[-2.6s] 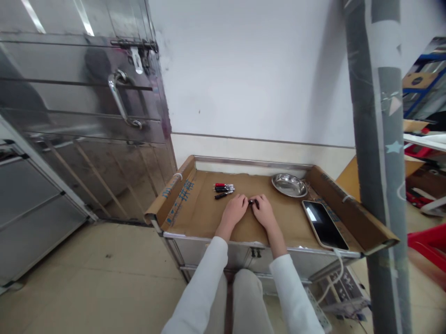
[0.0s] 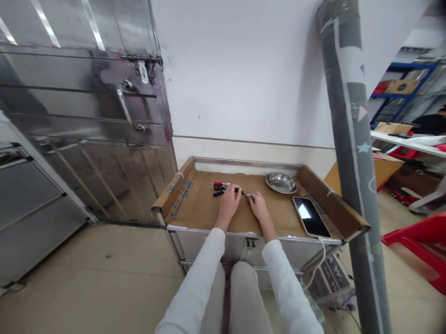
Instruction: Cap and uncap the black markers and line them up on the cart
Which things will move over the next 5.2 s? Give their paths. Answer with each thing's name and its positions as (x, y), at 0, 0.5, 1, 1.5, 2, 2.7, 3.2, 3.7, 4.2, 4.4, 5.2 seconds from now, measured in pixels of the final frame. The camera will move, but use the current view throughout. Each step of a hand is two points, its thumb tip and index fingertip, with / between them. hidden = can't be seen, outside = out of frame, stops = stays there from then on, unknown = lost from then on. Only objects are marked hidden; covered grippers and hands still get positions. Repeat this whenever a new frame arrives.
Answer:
left hand: (239, 190)/(240, 190) (232, 191)/(234, 191) (231, 194)/(232, 195) (231, 193)/(230, 194) (239, 196)/(240, 197) (240, 197)/(241, 199) (241, 196)/(242, 198) (242, 196)/(242, 198) (243, 200)/(243, 195) (240, 199)/(241, 195) (239, 198)/(239, 195)

